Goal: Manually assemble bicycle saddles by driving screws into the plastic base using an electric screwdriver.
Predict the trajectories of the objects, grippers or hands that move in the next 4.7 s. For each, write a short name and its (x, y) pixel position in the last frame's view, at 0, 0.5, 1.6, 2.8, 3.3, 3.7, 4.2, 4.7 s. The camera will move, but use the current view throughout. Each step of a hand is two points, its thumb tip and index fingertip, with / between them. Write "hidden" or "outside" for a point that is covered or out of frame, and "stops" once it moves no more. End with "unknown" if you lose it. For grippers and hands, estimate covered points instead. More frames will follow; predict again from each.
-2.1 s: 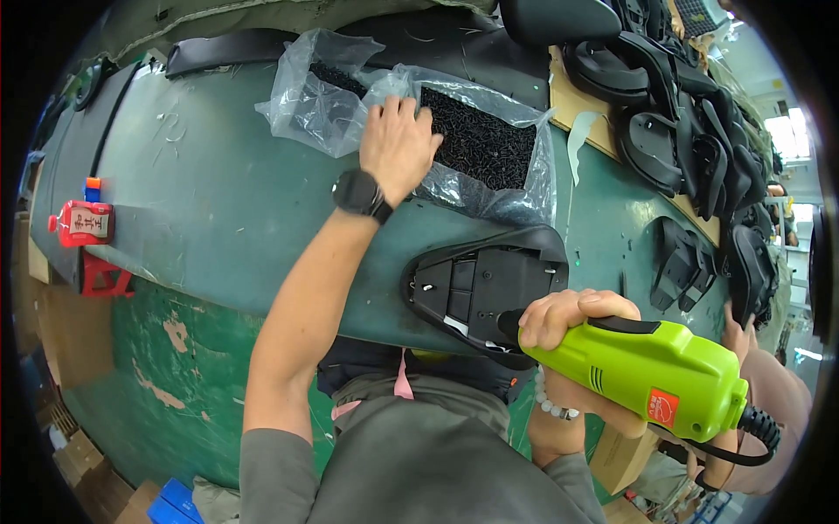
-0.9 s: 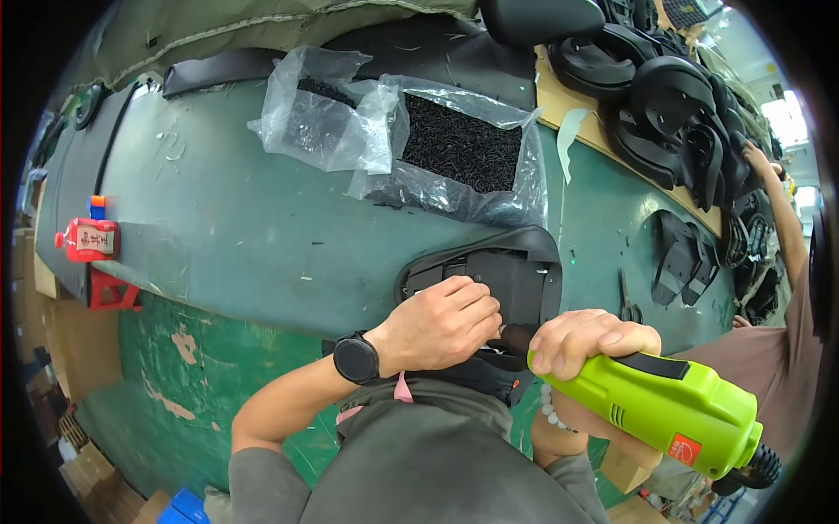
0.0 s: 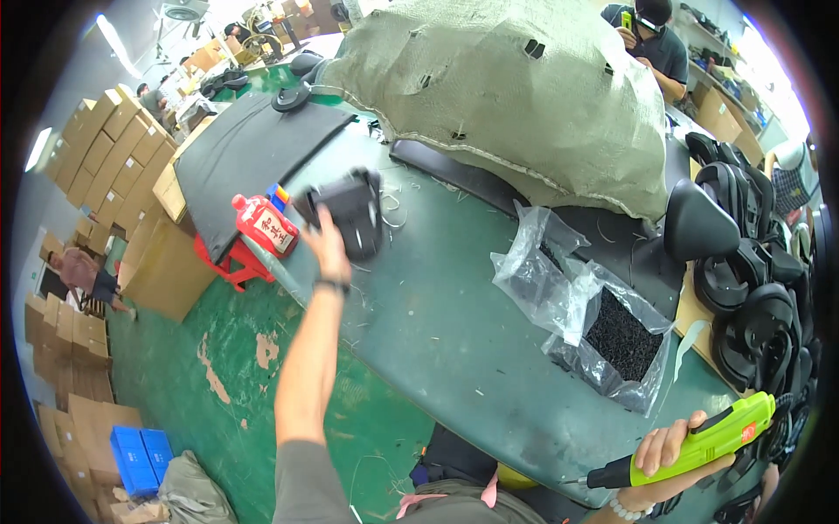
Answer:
lime green electric screwdriver: (692, 445) (709, 443) (700, 522) (694, 509) (696, 484) (693, 475) (697, 499) (687, 512)
black bicycle saddle: (767, 330) (767, 330) (761, 317) (583, 437) stops
left hand: (314, 207)/(301, 216) (564, 455)/(584, 415) (761, 304)/(760, 261) (606, 324)/(605, 308) (626, 389)/(625, 384) (599, 473)/(602, 463) (607, 472)/(605, 464) (604, 312)/(598, 302)
right hand: (727, 454)/(698, 410) (724, 485)/(714, 401) outside/(703, 500) outside/(712, 479) (675, 507)/(702, 454) (665, 478)/(685, 449) outside/(696, 475) outside/(690, 485)

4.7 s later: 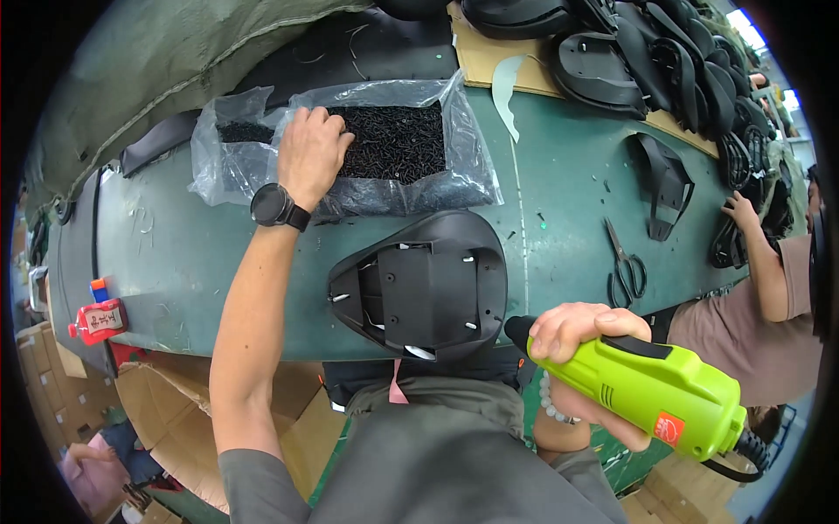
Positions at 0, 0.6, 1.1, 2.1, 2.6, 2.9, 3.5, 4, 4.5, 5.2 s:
lime green electric screwdriver: (632, 380) (592, 395) (589, 408) (481, 338) (464, 334) (393, 312) (427, 365) (447, 407) (400, 400) (522, 327)
black bicycle saddle: (422, 288) (422, 288) (422, 288) (422, 288) (420, 297) (414, 297) (402, 300) (409, 295) (418, 291) (127, 276)
left hand: (350, 136)/(336, 132) (463, 301)/(424, 301) (446, 310)/(439, 299) (357, 139)/(339, 154) (406, 308)/(380, 306) (404, 306)/(379, 302) (411, 306)/(396, 298) (413, 354)/(410, 279) (414, 348)/(418, 279) (126, 306)/(139, 290)
right hand: (612, 440)/(608, 325) (573, 468)/(553, 336) (595, 502)/(560, 347) (529, 483)/(425, 236) (528, 474)/(396, 246) (372, 325)/(362, 240) (495, 505)/(347, 279) (507, 520)/(364, 327) (389, 421)/(347, 335) (702, 366)/(473, 271)

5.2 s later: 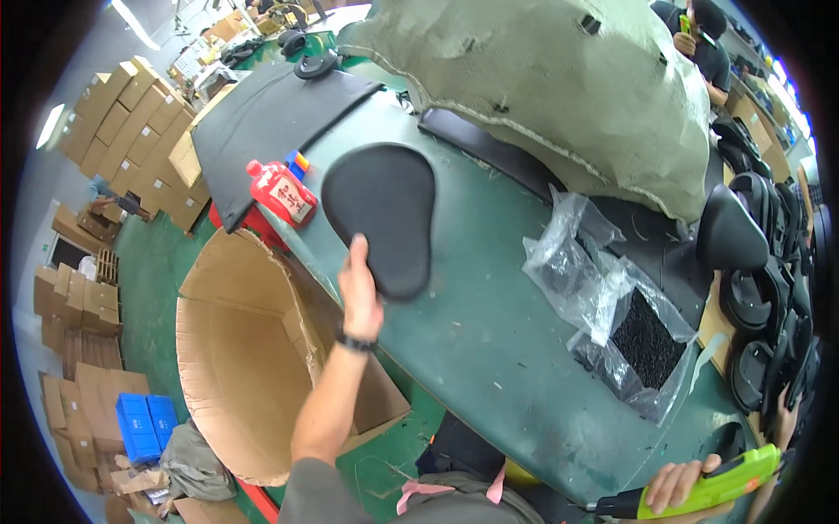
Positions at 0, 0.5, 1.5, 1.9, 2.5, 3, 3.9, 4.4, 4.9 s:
lime green electric screwdriver: (695, 490) (687, 462) outside outside hidden hidden outside (696, 505) (707, 518)
black bicycle saddle: (750, 373) (750, 373) (750, 373) (750, 373) (750, 382) (617, 463) (624, 461) (624, 461) (615, 456)
left hand: (359, 238)/(373, 237) (550, 249)/(544, 238) (648, 463)/(644, 470) (659, 468)/(651, 480) (743, 360)/(730, 360) (637, 450)/(643, 425) (613, 321)/(609, 314) (635, 445)/(640, 442) (617, 480)/(629, 473)
right hand: (724, 522)/(712, 465) (712, 477)/(687, 434) unknown

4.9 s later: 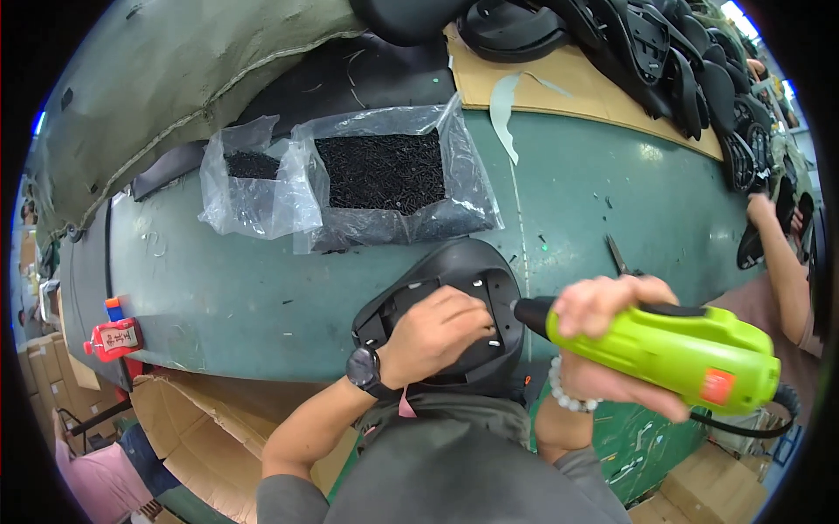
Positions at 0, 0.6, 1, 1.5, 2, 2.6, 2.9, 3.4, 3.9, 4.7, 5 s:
lime green electric screwdriver: (655, 347) (661, 352) (642, 374) (632, 369) (635, 394) (609, 410) (471, 402) (436, 395) (452, 431) (453, 446) (454, 461)
left hand: (485, 334)/(486, 320) (482, 335)/(482, 321) (481, 340)/(488, 328) (483, 339)/(484, 328) (482, 338)/(487, 329) (422, 271)/(413, 236) (356, 175)/(347, 169) (371, 251)/(362, 237) (416, 338)/(409, 327) (438, 381)/(434, 315) (435, 377)/(433, 314)
right hand: (659, 409)/(634, 279) (701, 419)/(681, 295) (646, 454)/(620, 315) (597, 405)/(604, 330) (639, 461)/(630, 342) (627, 502)/(595, 349) (448, 401)/(420, 330) (398, 396)/(379, 327) (474, 487)/(393, 356) (441, 450)/(410, 384) (408, 436)/(390, 389)

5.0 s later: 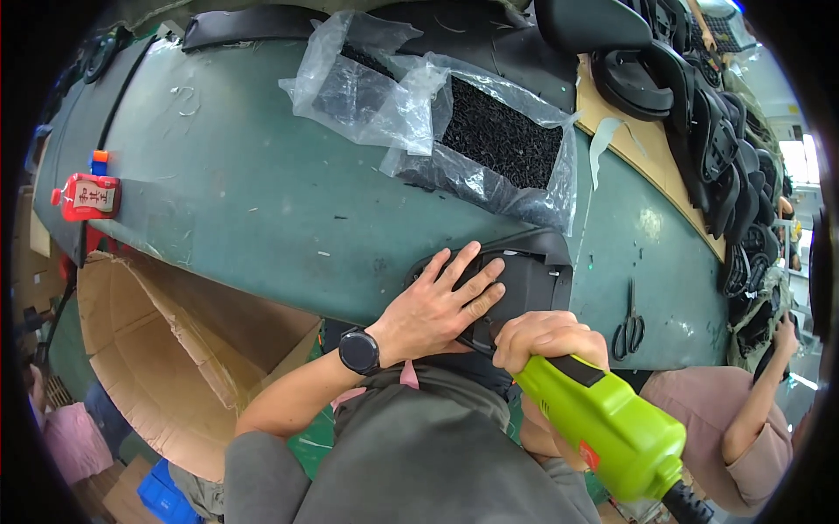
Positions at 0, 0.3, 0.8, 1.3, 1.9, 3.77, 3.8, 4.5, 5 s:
lime green electric screwdriver: (596, 417) (666, 407) (602, 283) (612, 277) (674, 386) (699, 395) (699, 394) (682, 417) (667, 403)
black bicycle saddle: (496, 291) (517, 301) (133, 140) hidden hidden hidden hidden hidden hidden
black bicycle saddle: (587, 22) (587, 22) (587, 22) (587, 22) (587, 22) (495, 298) (488, 297) (526, 310) (526, 310)
left hand: (468, 349)/(501, 288) (469, 328)/(492, 295) (111, 166)/(131, 154) (387, 126)/(379, 113) (483, 126)/(467, 128) (507, 375)/(530, 356) (508, 377)/(531, 358) (471, 123)/(463, 116) (512, 177)/(513, 166)
right hand: (536, 396)/(536, 344) (690, 473)/(687, 351) (691, 310)/(565, 243) (661, 318)/(575, 245) (684, 414)/(672, 335) (721, 399)/(719, 376) (722, 403)/(720, 381) (666, 481)/(698, 377) (646, 438)/(666, 363)

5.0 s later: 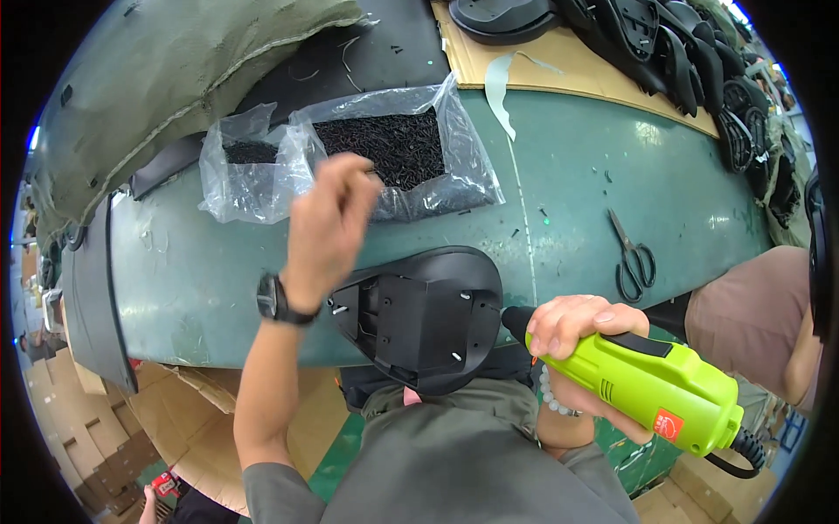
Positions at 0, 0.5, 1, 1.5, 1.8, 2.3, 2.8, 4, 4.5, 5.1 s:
lime green electric screwdriver: (629, 377) (596, 350) (595, 351) (636, 378) (627, 398) (590, 405) (582, 444) (390, 366) (413, 411) (390, 442)
black bicycle saddle: (422, 317) (418, 312) (428, 304) (431, 296) (431, 296) (431, 296) (431, 296) (410, 312) (404, 313) (423, 305)
left hand: (374, 192)/(369, 182) (452, 332)/(467, 312) (477, 323)/(475, 311) (488, 327)/(480, 299) (349, 154)/(336, 143) (435, 252)/(426, 244) (405, 310)/(423, 310) (413, 318)/(396, 316) (416, 328)/(401, 318) (430, 370)/(414, 304)
right hand: (613, 427)/(605, 326) (551, 359)/(556, 301) (533, 352)/(542, 295) (611, 427)/(601, 317) (598, 425)/(597, 345) (572, 429)/(546, 350) (615, 470)/(634, 415) (356, 354)/(334, 303) (490, 520)/(340, 339) (365, 404)/(347, 369)

